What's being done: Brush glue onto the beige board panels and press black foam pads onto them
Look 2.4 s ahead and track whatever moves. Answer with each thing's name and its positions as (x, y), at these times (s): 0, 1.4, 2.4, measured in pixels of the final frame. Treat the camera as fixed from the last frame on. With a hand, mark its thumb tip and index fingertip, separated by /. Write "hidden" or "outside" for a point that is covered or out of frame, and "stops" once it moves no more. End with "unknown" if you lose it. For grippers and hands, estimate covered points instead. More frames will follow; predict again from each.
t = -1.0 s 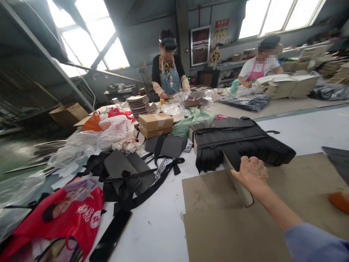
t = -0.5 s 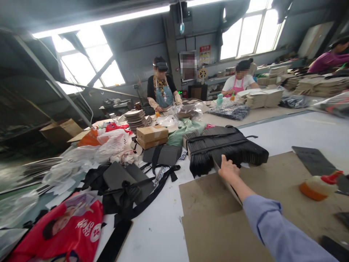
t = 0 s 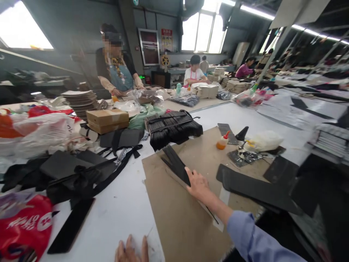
stack of beige board panels: (188, 182) (180, 153) (180, 155)
left hand: (139, 236)/(127, 235) (165, 155)/(161, 151) (167, 159)/(161, 160)
right hand: (188, 184)/(186, 167) (190, 144)/(186, 138) (195, 140)/(195, 136)

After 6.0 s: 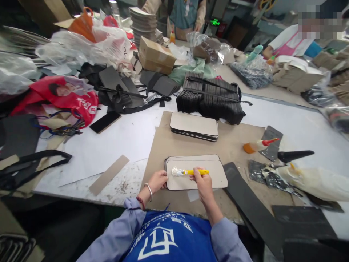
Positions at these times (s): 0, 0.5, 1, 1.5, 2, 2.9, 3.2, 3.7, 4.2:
beige board panel: (196, 174) (196, 176) (193, 176) (190, 175) (187, 176) (176, 172) (176, 171) (166, 169) (132, 150)
yellow-handled glue brush: (190, 172) (235, 181) (198, 187) (210, 182) (220, 175) (199, 162) (192, 166) (173, 171) (182, 165)
left hand: (167, 180)/(168, 180) (168, 179)/(168, 180) (163, 179)/(165, 178) (158, 179)/(163, 176) (157, 178)/(161, 176) (143, 178)/(148, 174) (143, 179)/(147, 175) (131, 178)/(135, 174) (93, 163)/(96, 159)
right hand: (195, 169)/(196, 169) (235, 179)/(236, 180) (197, 186)/(198, 185) (206, 178)/(209, 180) (221, 172)/(224, 174) (201, 158)/(205, 161) (191, 163)/(196, 163) (170, 169)/(175, 169) (183, 162)/(188, 162)

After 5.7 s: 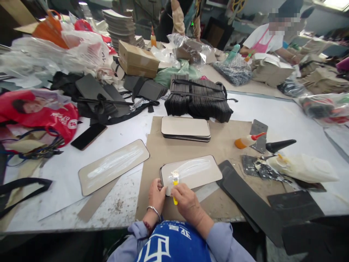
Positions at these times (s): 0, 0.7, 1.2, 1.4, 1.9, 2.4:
beige board panel: (191, 174) (189, 177) (185, 180) (184, 178) (131, 158) (101, 135)
yellow-handled glue brush: (176, 188) (227, 186) (206, 192) (175, 197) (190, 186) (203, 177)
left hand: (165, 188)/(162, 182) (161, 186)/(161, 186) (158, 190)/(156, 191) (158, 192)/(159, 190) (105, 172)/(109, 168) (81, 154)/(79, 152)
right hand: (173, 194)/(171, 196) (228, 185)/(228, 184) (204, 192)/(201, 188) (178, 199)/(175, 198) unknown

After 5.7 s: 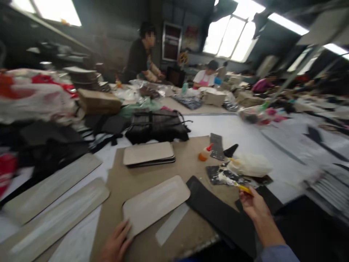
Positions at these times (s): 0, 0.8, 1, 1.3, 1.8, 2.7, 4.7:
beige board panel: (156, 205) (149, 207) (149, 206) (151, 206) (154, 206) hidden (154, 203)
yellow-handled glue brush: (238, 186) (176, 184) (183, 185) (144, 212) (186, 191) (131, 242) (167, 208)
left hand: (130, 239)/(133, 229) (124, 245)/(128, 236) (124, 239)/(126, 231) (124, 232)/(122, 225) (124, 232)/(123, 226) unknown
right hand: (246, 187)/(246, 189) (175, 180)/(179, 180) (181, 182)/(185, 182) (145, 206)/(151, 205) (184, 192)/(185, 190) (137, 240)/(132, 240) (173, 209)/(175, 211)

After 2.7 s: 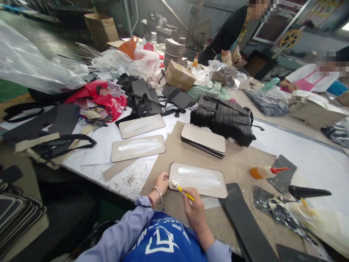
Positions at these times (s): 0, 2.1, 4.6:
yellow-handled glue brush: (182, 191) (207, 189) (212, 190)
right hand: (186, 192)/(183, 190) (214, 195)/(212, 197) (217, 190)/(218, 191)

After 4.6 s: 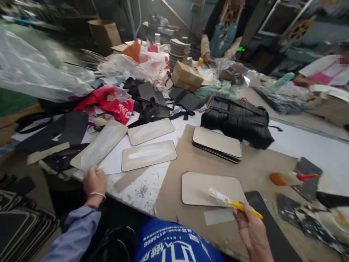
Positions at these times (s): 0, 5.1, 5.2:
beige board panel: (213, 190) (218, 193) (220, 194)
yellow-handled glue brush: (234, 204) outside outside
right hand: (243, 205)/(242, 205) outside unknown

